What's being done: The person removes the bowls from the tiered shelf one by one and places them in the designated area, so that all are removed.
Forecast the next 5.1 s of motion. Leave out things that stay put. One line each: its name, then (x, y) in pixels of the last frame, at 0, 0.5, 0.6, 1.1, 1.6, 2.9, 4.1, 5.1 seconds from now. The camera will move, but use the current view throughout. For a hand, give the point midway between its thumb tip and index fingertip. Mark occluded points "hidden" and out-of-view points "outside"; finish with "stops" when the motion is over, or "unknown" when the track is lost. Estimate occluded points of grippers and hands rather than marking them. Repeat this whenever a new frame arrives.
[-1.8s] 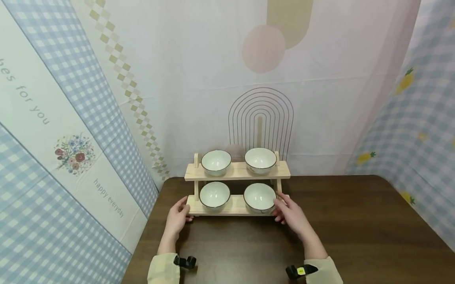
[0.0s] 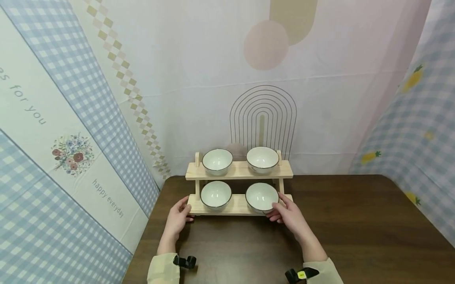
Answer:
white bowl with dark rim: (262, 198) (263, 199) (263, 199) (261, 201) (253, 211) (219, 231) (212, 233) (217, 229)
right hand: (276, 198) (277, 198) (277, 198) (275, 200) (267, 207) (234, 224) (227, 227) (230, 222)

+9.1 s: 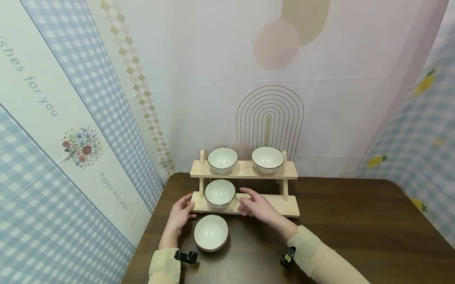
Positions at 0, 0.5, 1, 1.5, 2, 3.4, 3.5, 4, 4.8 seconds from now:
white bowl with dark rim: (220, 193) (220, 193) (220, 192) (220, 193) (220, 193) (220, 193) (220, 193) (220, 194) (229, 202)
right hand: (242, 193) (240, 187) (236, 186) (233, 188) (233, 189) (233, 190) (233, 190) (234, 191) (244, 199)

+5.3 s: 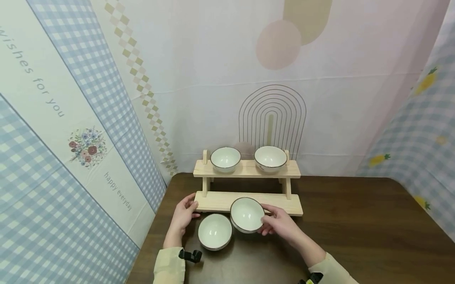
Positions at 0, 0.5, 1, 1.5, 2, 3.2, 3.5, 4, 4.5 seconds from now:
white bowl with dark rim: (247, 215) (255, 230) (253, 236) stops
right hand: (261, 211) (268, 223) (267, 228) stops

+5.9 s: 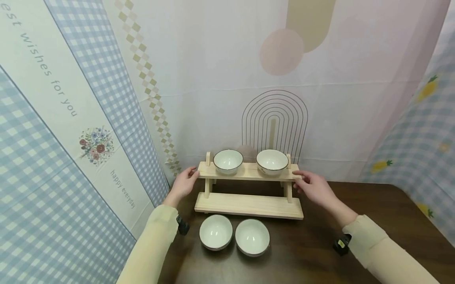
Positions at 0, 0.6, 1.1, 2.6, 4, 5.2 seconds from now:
white bowl with dark rim: (272, 163) (272, 163) (271, 167) (272, 163) (276, 170) (281, 197)
right hand: (295, 176) (293, 163) (286, 163) (285, 161) (289, 172) (295, 194)

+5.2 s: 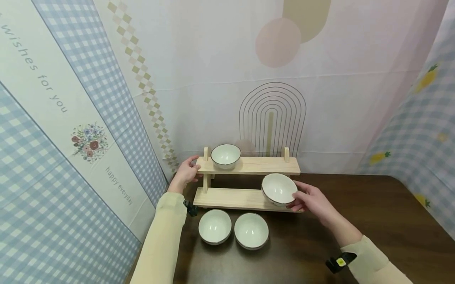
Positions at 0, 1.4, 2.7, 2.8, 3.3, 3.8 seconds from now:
white bowl with dark rim: (279, 190) (289, 238) (286, 241) (286, 241) (287, 241) (289, 237)
right hand: (294, 188) (301, 229) (299, 232) (298, 232) (300, 229) (305, 223)

